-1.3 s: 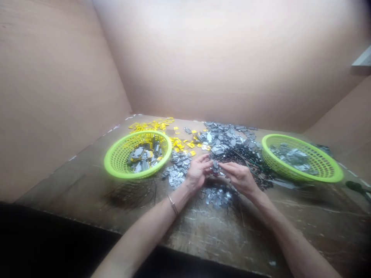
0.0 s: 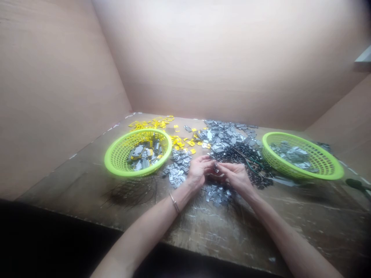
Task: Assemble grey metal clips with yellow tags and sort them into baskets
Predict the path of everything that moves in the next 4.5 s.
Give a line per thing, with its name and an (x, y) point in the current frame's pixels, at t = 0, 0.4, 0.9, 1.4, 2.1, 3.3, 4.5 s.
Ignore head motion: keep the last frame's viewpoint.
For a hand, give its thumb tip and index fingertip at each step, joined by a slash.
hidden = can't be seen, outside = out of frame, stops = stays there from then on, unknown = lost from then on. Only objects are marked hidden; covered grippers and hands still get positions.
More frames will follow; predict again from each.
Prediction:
left hand: (215, 161)/(211, 158) (215, 162)/(211, 158) (214, 162)/(212, 159) (214, 162)/(212, 159) (217, 169)/(216, 161) (212, 172)/(215, 167) (216, 173)/(219, 169)
right hand: (219, 166)/(215, 164) (218, 168)/(213, 166) (219, 169)/(213, 168) (220, 168)/(213, 168) (213, 170)/(209, 166) (220, 171)/(218, 167) (225, 173)/(218, 172)

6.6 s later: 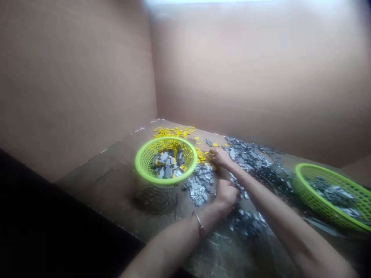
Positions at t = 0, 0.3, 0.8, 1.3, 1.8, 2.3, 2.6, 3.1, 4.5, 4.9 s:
grey metal clip: (238, 196) (238, 195) (237, 192) (239, 195) (239, 194) (243, 194) (244, 195) (242, 196) (245, 191) (233, 205)
yellow tag: hidden hidden (244, 186) (257, 188) (243, 188) (245, 188) (245, 188) (245, 190) (251, 190) (244, 201)
slim metal hand tool: (282, 191) (282, 191) (282, 191) (282, 191) (282, 191) (282, 191) (282, 191) (282, 191) (294, 202) (289, 238)
left hand: (239, 192)/(240, 193) (239, 192)/(240, 193) (241, 188)/(241, 186) (245, 189)/(245, 187) (242, 191)/(245, 190) (242, 190)/(244, 192) (243, 190)/(246, 193) (247, 187)/(246, 194) (251, 193)/(250, 183) (246, 203)/(247, 192)
right hand: (212, 156)/(211, 157) (214, 158)/(210, 154) (246, 186)/(239, 180) (257, 191)/(250, 187) (250, 198)/(242, 194) (251, 196)/(242, 187) (251, 196)/(241, 189) (248, 196)/(242, 198) (292, 197)/(305, 208) (297, 229)/(286, 233)

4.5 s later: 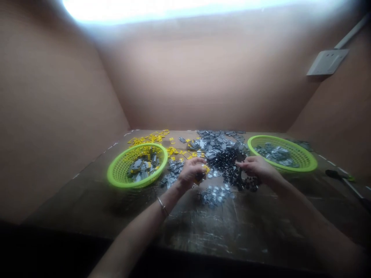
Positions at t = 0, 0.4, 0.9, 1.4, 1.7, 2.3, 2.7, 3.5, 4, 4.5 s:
grey metal clip: (202, 171) (193, 185) (191, 189) (191, 192) (189, 192) (190, 192) (179, 176) (199, 186) stops
yellow tag: (206, 169) (201, 179) (198, 183) (198, 187) (196, 188) (194, 189) (182, 176) (204, 185) stops
slim metal hand tool: (240, 168) (231, 194) (216, 192) (214, 192) (211, 192) (208, 194) (219, 183) (212, 168) stops
left hand: (206, 171)/(206, 163) (201, 179)/(204, 171) (197, 183)/(201, 176) (198, 189)/(202, 181) (196, 189)/(200, 181) (194, 192)/(197, 184) (184, 172)/(183, 168) (202, 181)/(206, 187) stops
right hand: (237, 165)/(247, 170) (232, 185)/(229, 191) (225, 206)/(225, 207) (223, 208)/(225, 203) (221, 207)/(220, 203) (217, 208)/(212, 206) (216, 192)/(215, 190) (210, 186)/(210, 179) stops

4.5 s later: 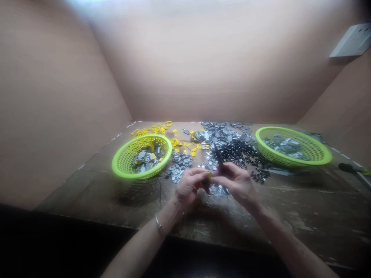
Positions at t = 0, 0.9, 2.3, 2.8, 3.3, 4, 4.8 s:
grey metal clip: (206, 180) (196, 179) (204, 178) (198, 178) (198, 180) hidden hidden
yellow tag: (209, 176) (198, 176) (206, 174) (200, 176) (200, 176) hidden hidden
slim metal hand tool: (220, 162) (216, 179) (219, 191) (217, 182) (216, 184) (214, 188) (244, 167)
left hand: (207, 174)/(211, 176) (201, 181)/(202, 179) (209, 178)/(209, 177) (203, 180)/(203, 180) (205, 182)/(205, 180) (204, 183)/(200, 186) (157, 147)/(153, 138)
right hand: (216, 178)/(217, 172) (227, 193)/(217, 192) (223, 206)/(215, 198) (236, 202)/(219, 191) (224, 196)/(219, 196) (222, 198)/(217, 199) (241, 171)/(240, 171)

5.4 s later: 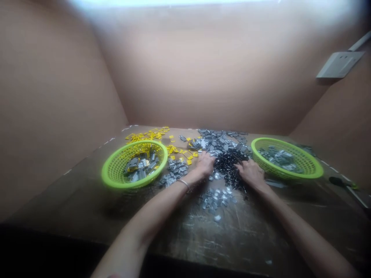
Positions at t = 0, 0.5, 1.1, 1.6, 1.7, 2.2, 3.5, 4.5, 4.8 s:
grey metal clip: hidden hidden (209, 172) (209, 182) (210, 180) (212, 191) (190, 191) (190, 187) (198, 188)
left hand: (211, 163)/(214, 165) (210, 159)/(212, 162) (209, 172)/(207, 173) (211, 185)/(212, 188) (211, 187)/(214, 190) (211, 195)/(214, 197) (193, 198)/(191, 190) (193, 188)/(191, 184) (201, 183)/(202, 189)
right hand: (236, 164)/(242, 168) (235, 164)/(243, 168) (232, 165)/(232, 156) (216, 182)/(215, 186) (215, 181)/(216, 188) (212, 186)/(214, 191) (202, 177)/(204, 178) (202, 172)/(201, 174) (204, 184)/(197, 170)

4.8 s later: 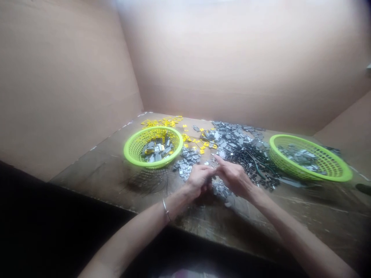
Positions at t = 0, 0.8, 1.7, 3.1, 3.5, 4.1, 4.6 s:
grey metal clip: (212, 174) (220, 180) (216, 183) (217, 178) (216, 168) (230, 177) (228, 180)
left hand: (217, 170)/(216, 176) (221, 186)/(221, 180) (218, 177)/(220, 180) (223, 185)/(225, 182) (220, 166)/(222, 164) (229, 179)/(229, 182) (232, 180)/(232, 175)
right hand: (219, 171)/(213, 158) (229, 180)/(227, 181) (224, 184)/(224, 185) (229, 186)/(219, 185) (226, 178)/(222, 172) (237, 176)/(236, 178) (229, 178)/(230, 179)

